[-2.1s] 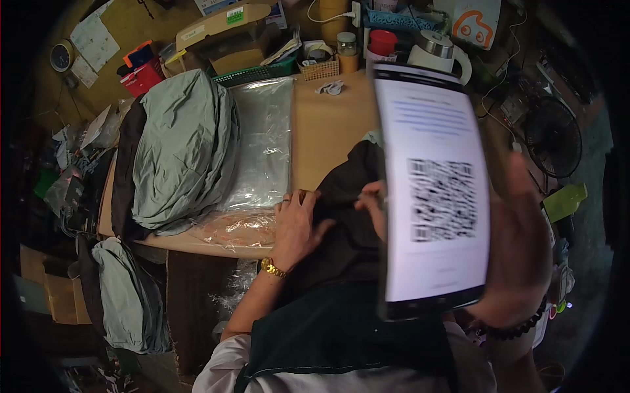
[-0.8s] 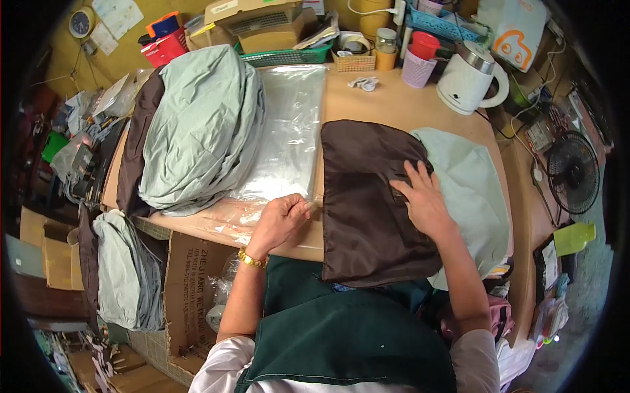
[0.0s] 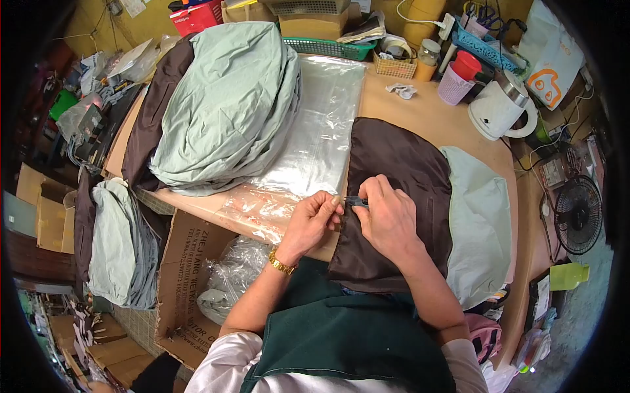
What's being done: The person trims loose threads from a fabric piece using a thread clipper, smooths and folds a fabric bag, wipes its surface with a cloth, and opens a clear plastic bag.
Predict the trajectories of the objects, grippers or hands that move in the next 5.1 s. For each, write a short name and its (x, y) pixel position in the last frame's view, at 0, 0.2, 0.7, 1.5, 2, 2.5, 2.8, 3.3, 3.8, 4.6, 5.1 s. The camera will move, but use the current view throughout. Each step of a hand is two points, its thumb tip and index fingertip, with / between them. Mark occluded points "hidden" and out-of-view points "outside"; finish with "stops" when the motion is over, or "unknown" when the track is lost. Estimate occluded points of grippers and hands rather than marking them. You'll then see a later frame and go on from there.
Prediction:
pale green fabric bag with brown lining: (423, 208) (421, 207) (428, 212) (429, 214) (431, 217) (436, 220) (432, 219) (437, 221) (436, 222) (432, 217) (432, 223)
black thread clipper: (356, 201) (350, 196) (401, 203) (372, 204) (396, 203) (416, 208) (414, 211) (420, 212) (415, 209) (377, 217) (407, 210)
left hand: (336, 198)/(339, 211) (335, 200)/(337, 212) (323, 197)/(324, 208) (321, 190)/(328, 204) (328, 219)/(316, 213) (352, 213)/(344, 219) (345, 196)/(351, 205) (321, 193)/(323, 201) (346, 208)/(345, 219) (344, 210)/(351, 216) (353, 210)/(359, 214)
right hand: (359, 208)/(366, 197) (354, 205)/(361, 198) (391, 201)/(404, 183) (370, 211)/(379, 197) (387, 199)/(399, 191) (403, 196)/(411, 201) (400, 197)/(409, 205) (409, 197)/(416, 205) (402, 196)/(408, 203) (380, 223)/(385, 211) (387, 209)/(406, 193)

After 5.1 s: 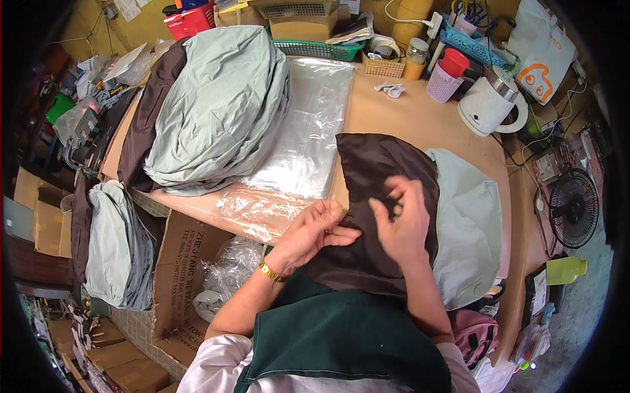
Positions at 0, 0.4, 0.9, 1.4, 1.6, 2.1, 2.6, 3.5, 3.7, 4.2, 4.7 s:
black thread clipper: (392, 204) (398, 207) (399, 207) (394, 207) (396, 200) (366, 197) (384, 173) (401, 161) (403, 160) (360, 210) (356, 214)
left hand: (338, 205)/(345, 209) (283, 162)/(288, 180) (364, 207)/(340, 204) (331, 195)/(320, 214) (318, 179)/(320, 201) (320, 186)/(326, 210) (357, 215)/(344, 184) (310, 209)/(297, 224) (300, 193)/(296, 214) (296, 181)/(303, 203) (299, 185)/(307, 206)
right hand: (372, 203)/(390, 187) (387, 206)/(396, 195) (389, 206)/(399, 198) (384, 207)/(394, 198) (384, 203)/(393, 190) (365, 202)/(375, 195) (374, 174)/(386, 166) (394, 157)/(402, 156) (394, 155)/(402, 155) (358, 217)/(361, 203) (357, 220)/(366, 205)

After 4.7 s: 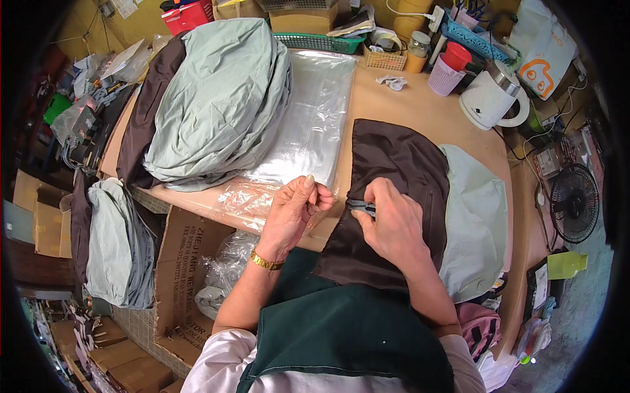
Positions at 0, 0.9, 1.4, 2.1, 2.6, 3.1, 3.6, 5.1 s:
pale green fabric bag with brown lining: (425, 212) (433, 172) (432, 170) (431, 168) (427, 164) (428, 166) stops
black thread clipper: (362, 206) (409, 144) (385, 195) (385, 202) (374, 214) (365, 215) (384, 200) (395, 189)
left hand: (304, 177)/(313, 199) (351, 229)/(344, 211) (330, 228)/(326, 236) (333, 208)/(343, 212) (329, 206)/(339, 214) (339, 209)/(345, 209) (342, 212)/(348, 220) (357, 199)/(362, 204)
right hand: (363, 212)/(373, 198) (399, 145)/(410, 135) (370, 191)/(377, 190) (369, 197)/(376, 193) (371, 218)/(376, 201) (369, 223)/(380, 219) (371, 196)/(381, 185) (382, 182)/(379, 191)

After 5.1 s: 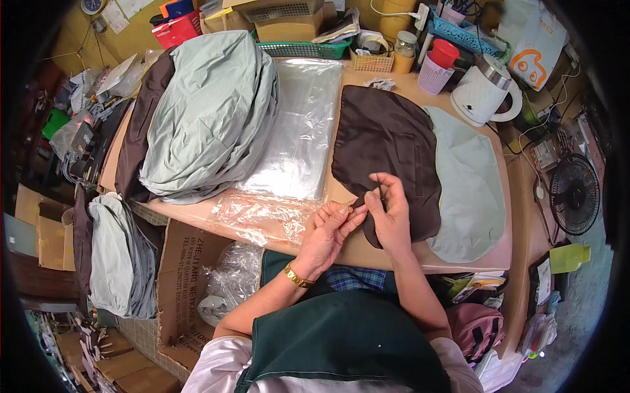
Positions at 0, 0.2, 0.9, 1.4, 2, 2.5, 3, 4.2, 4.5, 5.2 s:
pale green fabric bag with brown lining: (417, 169) (413, 169) (418, 176) (415, 180) (420, 178) (416, 182) (408, 179) (415, 198) (436, 198) (410, 197)
black thread clipper: (381, 195) (374, 206) (366, 211) hidden hidden hidden hidden hidden (466, 184) hidden
left hand: (343, 206)/(349, 211) (339, 205)/(345, 209) (340, 213)/(345, 217) (311, 228)/(305, 244) (294, 250)/(287, 265) (345, 227)/(336, 208) (292, 247)/(292, 266) unknown
right hand: (367, 188)/(365, 197) (371, 207)/(376, 197) (364, 217)/(369, 206) (385, 208)/(394, 185) (393, 204)/(400, 182) (395, 203)/(401, 182) (392, 204)/(399, 183) (376, 219)/(388, 198) (457, 185)/(466, 171) (422, 127)/(432, 112)

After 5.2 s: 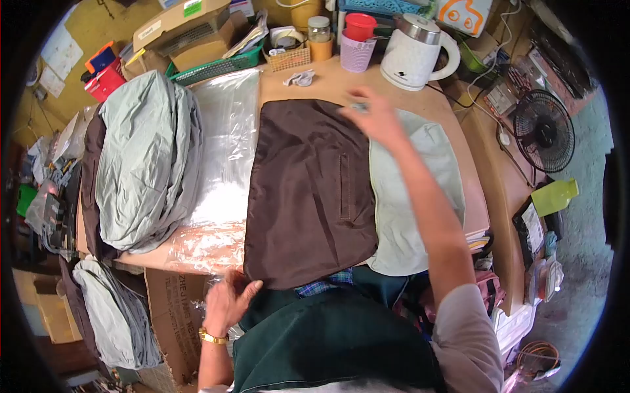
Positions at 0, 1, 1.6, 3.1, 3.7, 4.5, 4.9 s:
pale green fabric bag with brown lining: (349, 189) (251, 167) (237, 182) (286, 180) (297, 189) (312, 158) (308, 178)
left hand: (256, 282)/(239, 276) (306, 293)/(301, 285) (314, 244)/(316, 233) (296, 214)/(281, 202) (293, 191)/(301, 181) (280, 201)/(249, 176) (290, 241)/(257, 212)
right hand: (344, 111)/(353, 92) (367, 114)/(374, 103) (330, 235)/(329, 224) (355, 238)/(366, 214) (319, 270)/(319, 253) (339, 169)/(333, 129) (339, 193)/(339, 153)

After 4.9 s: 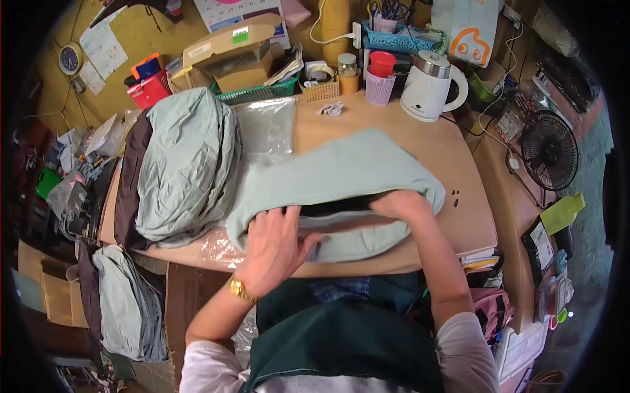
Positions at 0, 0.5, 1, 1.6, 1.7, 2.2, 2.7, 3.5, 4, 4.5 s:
pale green fabric bag with brown lining: (337, 187) (345, 208) (357, 198) (341, 197) (341, 198) (340, 198) (338, 205) (337, 201) (332, 196) (332, 198)
left hand: (319, 234)/(294, 209) (273, 186)/(264, 180) (364, 293)/(374, 269) (328, 248)/(329, 231) (336, 250)/(342, 233) (355, 218)/(354, 211) (351, 231)/(357, 215) (347, 230)/(347, 220) (353, 223)/(353, 222) (354, 224)/(355, 221)
right hand: (361, 201)/(362, 171) (362, 230)/(366, 203) (366, 221)/(362, 205) (357, 246)/(358, 233) (347, 255)/(349, 240) (345, 266)/(344, 243) (389, 236)/(405, 209) (388, 241)/(392, 225) (372, 223)/(370, 222) (366, 229)/(369, 224)

